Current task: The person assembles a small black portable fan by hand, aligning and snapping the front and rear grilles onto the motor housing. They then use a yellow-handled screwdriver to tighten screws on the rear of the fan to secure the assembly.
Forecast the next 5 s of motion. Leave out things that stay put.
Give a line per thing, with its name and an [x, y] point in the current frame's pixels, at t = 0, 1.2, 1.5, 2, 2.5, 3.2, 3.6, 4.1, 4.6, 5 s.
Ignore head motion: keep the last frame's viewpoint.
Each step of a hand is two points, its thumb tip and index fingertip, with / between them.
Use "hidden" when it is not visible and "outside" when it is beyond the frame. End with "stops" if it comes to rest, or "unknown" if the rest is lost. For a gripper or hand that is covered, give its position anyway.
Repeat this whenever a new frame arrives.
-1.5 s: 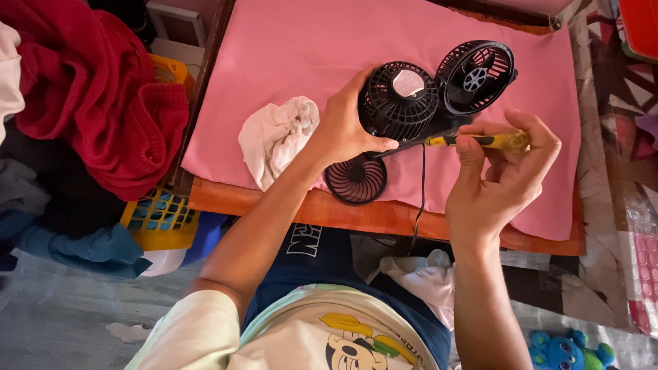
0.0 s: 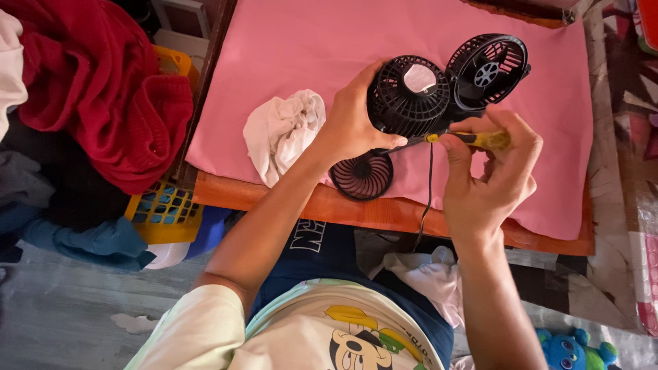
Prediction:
yellow-handled screwdriver: [465, 139] [453, 131] [453, 138] [443, 136] [446, 137] [442, 132] [460, 121] [465, 126] [466, 128] [464, 116]
right hand: [447, 127]/[492, 120] [431, 115]/[474, 88] [452, 135]/[474, 124] [449, 132]/[466, 128] [436, 153]/[461, 124] [447, 143]/[455, 122] [442, 138]/[473, 116] [427, 137]/[465, 125] [435, 120]/[463, 124] [432, 124]/[440, 114]

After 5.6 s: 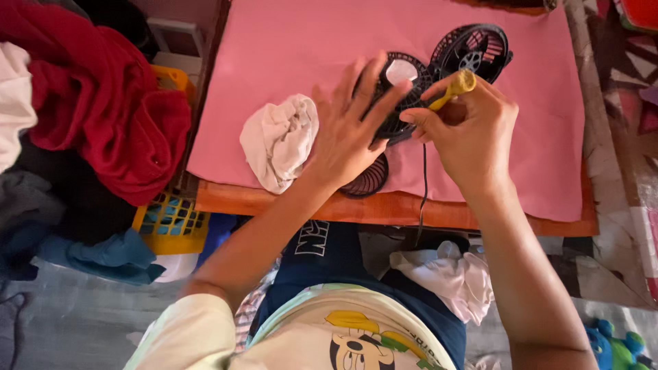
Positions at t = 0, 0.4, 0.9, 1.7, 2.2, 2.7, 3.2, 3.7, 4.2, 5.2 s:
black dual-head portable fan: [427, 78] [426, 79] [426, 77] [428, 79] [427, 87] [430, 89] [432, 85] [429, 89] [428, 90] [434, 90]
yellow-handled screwdriver: [443, 100] [441, 99] [444, 91] [430, 100] [531, 105] [416, 138] [412, 136] [416, 145] [416, 150] [495, 118]
left hand: [388, 140]/[405, 83] [384, 133]/[404, 97] [388, 135]/[402, 96] [388, 134]/[404, 97] [389, 136]/[400, 97] [394, 135]/[400, 93] [398, 142]/[418, 82] [394, 146]/[414, 88] [398, 137]/[410, 86] [388, 148]/[413, 97]
right hand: [407, 107]/[427, 99] [411, 106]/[426, 98] [417, 98]/[431, 91] [401, 113]/[427, 105] [516, 92]/[506, 100] [424, 115]/[414, 117] [426, 118]/[414, 116] [430, 114]/[417, 120] [425, 122]/[417, 125] [479, 118]/[476, 110]

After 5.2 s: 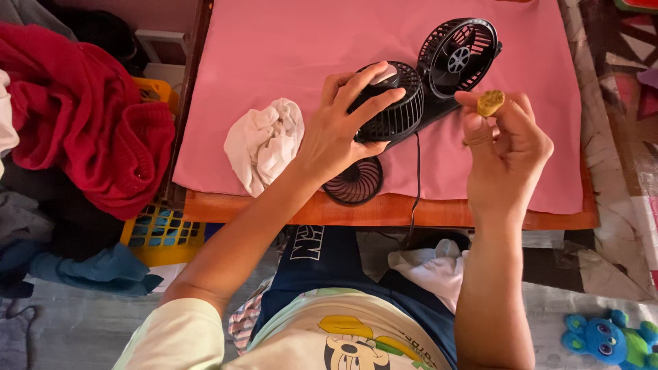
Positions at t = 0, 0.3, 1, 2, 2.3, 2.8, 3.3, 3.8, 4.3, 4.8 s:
black dual-head portable fan: [424, 84] [422, 85] [417, 77] [413, 81] [417, 81] [421, 86] [411, 92] [412, 95] [411, 99] [402, 106]
yellow-handled screwdriver: [485, 111] [488, 121] [427, 109] [429, 106] [433, 103] [452, 92] [405, 71] [403, 76] [397, 71] [407, 66]
left hand: [380, 145]/[401, 93] [381, 142]/[397, 89] [384, 137]/[392, 85] [379, 133]/[382, 86] [378, 139]/[383, 89] [381, 138]/[386, 89] [383, 140]/[386, 86] [383, 140]/[388, 87] [385, 137]/[386, 91] [383, 139]/[387, 93]
right hand: [468, 112]/[465, 103] [478, 106]/[469, 102] [410, 115]/[402, 76] [408, 117]/[403, 72] [410, 142]/[414, 77] [443, 67]/[463, 39] [403, 39]/[434, 15] [394, 44]/[429, 21] [394, 55]/[417, 18] [378, 45]/[418, 15]

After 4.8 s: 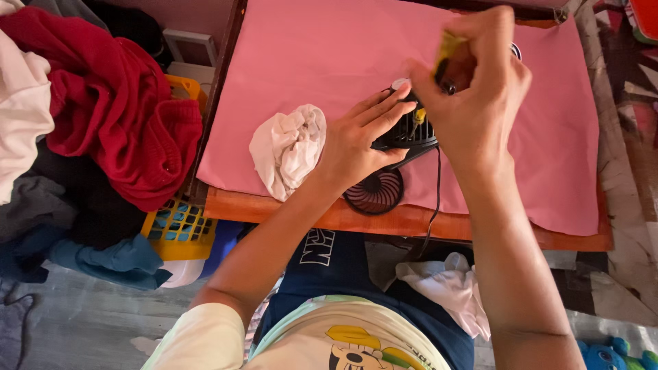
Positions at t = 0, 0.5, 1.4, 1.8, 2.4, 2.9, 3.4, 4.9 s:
black dual-head portable fan: [422, 118] [421, 123] [438, 102] [440, 99] [436, 98] [439, 96] [442, 96] [435, 98]
yellow-handled screwdriver: [436, 80] [412, 101] hidden hidden [453, 119] [469, 144] [467, 166] [453, 132]
black fan grille with blue badge: hidden hidden [415, 131] [423, 128] [425, 124] [451, 138] [454, 145] [422, 130]
left hand: [400, 150]/[409, 105] [402, 150]/[405, 104] [401, 121]/[384, 99] [387, 106]/[387, 94] [388, 112]/[386, 95] [388, 114]/[386, 96] stops
right hand: [409, 59]/[453, 34] [406, 81]/[403, 43] [382, 156]/[440, 82] [390, 157]/[446, 84] [393, 159]/[453, 79] [427, 186]/[489, 99] [434, 190]/[487, 95] [393, 167]/[451, 90]

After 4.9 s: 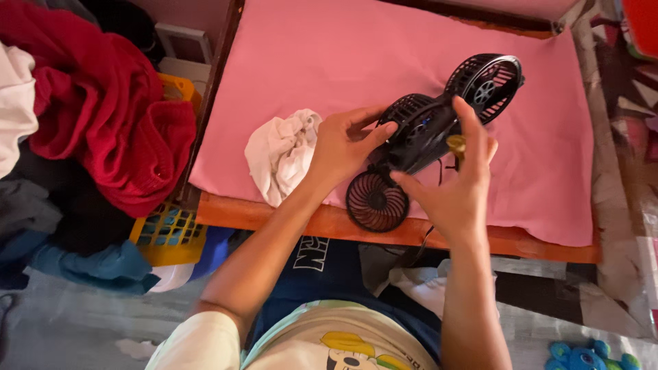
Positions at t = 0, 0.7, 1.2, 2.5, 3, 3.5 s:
black dual-head portable fan: [440, 108] [446, 108] [446, 112] [437, 114] [444, 120] [447, 123]
yellow-handled screwdriver: [458, 146] [479, 171] [461, 150] [437, 148] [464, 133] [545, 141]
black fan grille with blue badge: [426, 142] [451, 165] [438, 144] [415, 145] [421, 152] [417, 150]
left hand: [392, 127]/[390, 107] [389, 131]/[388, 112] [392, 129]/[389, 109] [402, 144]/[384, 112] [408, 153]/[388, 115] [407, 152]/[388, 114]
right hand: [395, 178]/[458, 103] [425, 216]/[498, 134] [405, 176]/[471, 104] [398, 166]/[436, 101] [432, 124]/[429, 104] [536, 113]/[522, 109]

